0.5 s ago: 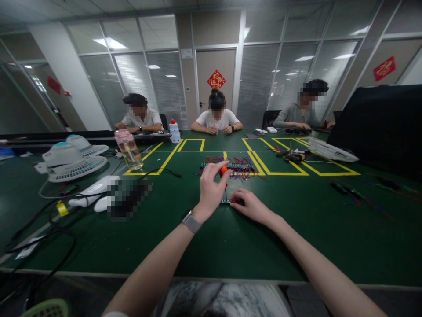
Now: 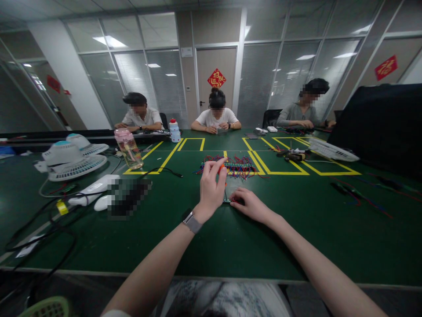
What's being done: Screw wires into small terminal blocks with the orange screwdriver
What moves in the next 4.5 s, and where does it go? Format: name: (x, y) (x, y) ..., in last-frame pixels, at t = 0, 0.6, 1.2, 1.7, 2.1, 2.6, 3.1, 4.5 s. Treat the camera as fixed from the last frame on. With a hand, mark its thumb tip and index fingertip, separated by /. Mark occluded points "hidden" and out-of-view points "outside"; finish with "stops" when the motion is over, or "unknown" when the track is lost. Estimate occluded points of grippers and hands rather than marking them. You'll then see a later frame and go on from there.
orange-handled screwdriver: (224, 179) (223, 178) (224, 177) (224, 177) (215, 177) (209, 175) (208, 190) (206, 191)
left hand: (225, 168)/(228, 159) (226, 169)/(227, 159) (227, 169)/(228, 158) (224, 169)/(225, 155) (213, 164)/(210, 156) (200, 162)/(198, 155) (231, 196)/(226, 193) (223, 193)/(222, 193)
right hand: (232, 204)/(231, 203) (232, 203)/(231, 203) (232, 203)/(231, 203) (229, 202)/(227, 201) (228, 203)/(226, 200) (230, 196)/(230, 198) (233, 194)/(233, 196) (233, 204)/(232, 206)

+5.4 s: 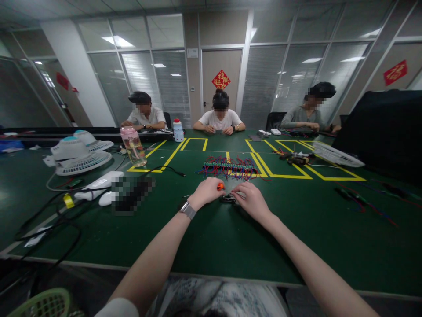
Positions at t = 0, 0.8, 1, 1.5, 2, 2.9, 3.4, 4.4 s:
orange-handled screwdriver: (207, 190) (201, 189) (191, 186) stops
small green terminal block with wires: (229, 199) (228, 201) (228, 201) (230, 199) (267, 200) (331, 200) (333, 201) hidden
left hand: (225, 193)/(224, 190) (221, 194)/(217, 192) (213, 186)/(209, 184) (211, 185)/(207, 183) (213, 186)/(209, 185) stops

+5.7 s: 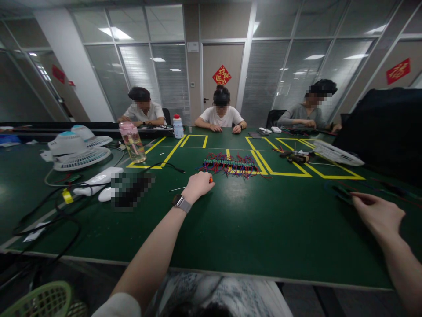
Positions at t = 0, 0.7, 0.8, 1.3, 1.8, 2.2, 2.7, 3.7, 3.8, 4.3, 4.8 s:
orange-handled screwdriver: (194, 185) (194, 184) (194, 184) (194, 185) (194, 185) (195, 184) (195, 185) (200, 187) (200, 187) (200, 188) (201, 178)
small green terminal block with wires: (254, 165) (254, 165) (254, 165) (254, 165) (254, 165) (254, 165) (254, 165) (256, 168) (257, 168) (271, 167) (232, 201)
left hand: (215, 183)/(211, 183) (215, 184)/(211, 182) (215, 183)/(211, 182) (216, 184)/(211, 183) (216, 184)/(212, 183) (216, 184)/(212, 183) (215, 184)/(211, 183) (219, 188)/(216, 187) (219, 188)/(216, 187) (219, 188)/(216, 187) (218, 170)/(218, 170)
right hand: (354, 196)/(351, 197) (351, 197)/(347, 197) (351, 198)/(347, 196) (346, 198)/(345, 197) (345, 196)/(344, 197) (344, 195)/(343, 198) (346, 195)/(344, 196) (259, 169)/(255, 166) (259, 170)/(255, 167) (272, 168)/(271, 167) (239, 200)/(235, 200)

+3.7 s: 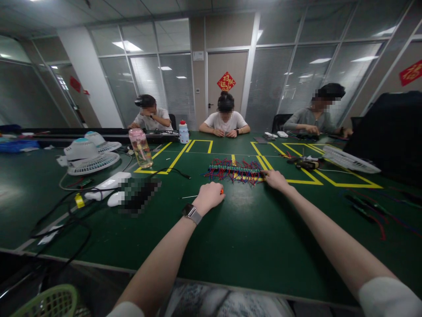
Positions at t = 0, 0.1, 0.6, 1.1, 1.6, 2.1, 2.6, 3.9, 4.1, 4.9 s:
orange-handled screwdriver: (206, 194) (206, 194) (206, 194) (207, 185) (233, 182) (235, 185) (238, 186) (239, 186) stops
small green terminal block with wires: (263, 174) (264, 175) (278, 174) (239, 209) stops
left hand: (225, 195)/(222, 194) (226, 195)/(222, 194) (226, 195)/(222, 194) (224, 177)/(224, 176) (235, 170)/(232, 166) (237, 174)/(235, 169) (241, 176)/(239, 169) (242, 177)/(243, 169) (247, 181)/(248, 172) (245, 181)/(245, 168)
right hand: (266, 176)/(261, 172) (266, 176)/(262, 173) (279, 174)/(279, 174) (246, 208)/(242, 209) (241, 213)/(238, 212) stops

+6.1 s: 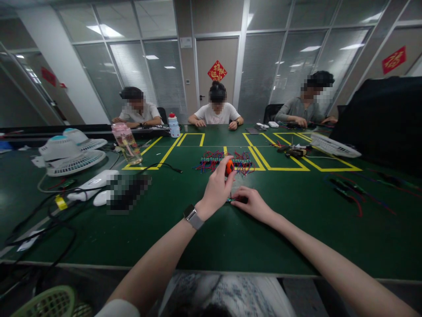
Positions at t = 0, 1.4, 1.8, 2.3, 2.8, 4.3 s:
left hand: (234, 173)/(233, 158) (235, 173)/(235, 158) (235, 173)/(234, 158) (236, 173)/(236, 159) (227, 166)/(229, 156) (232, 166)/(234, 162)

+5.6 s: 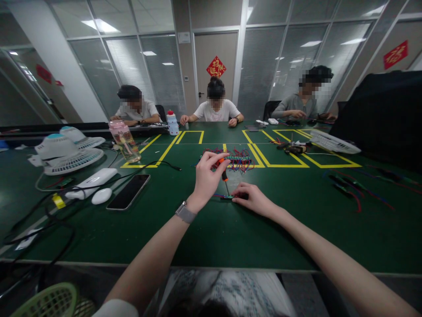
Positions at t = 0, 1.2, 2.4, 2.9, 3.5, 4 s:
left hand: (228, 161)/(230, 154) (230, 161)/(236, 152) (228, 160)/(230, 152) (235, 165)/(238, 158) (235, 165)/(240, 158) (233, 164)/(237, 156)

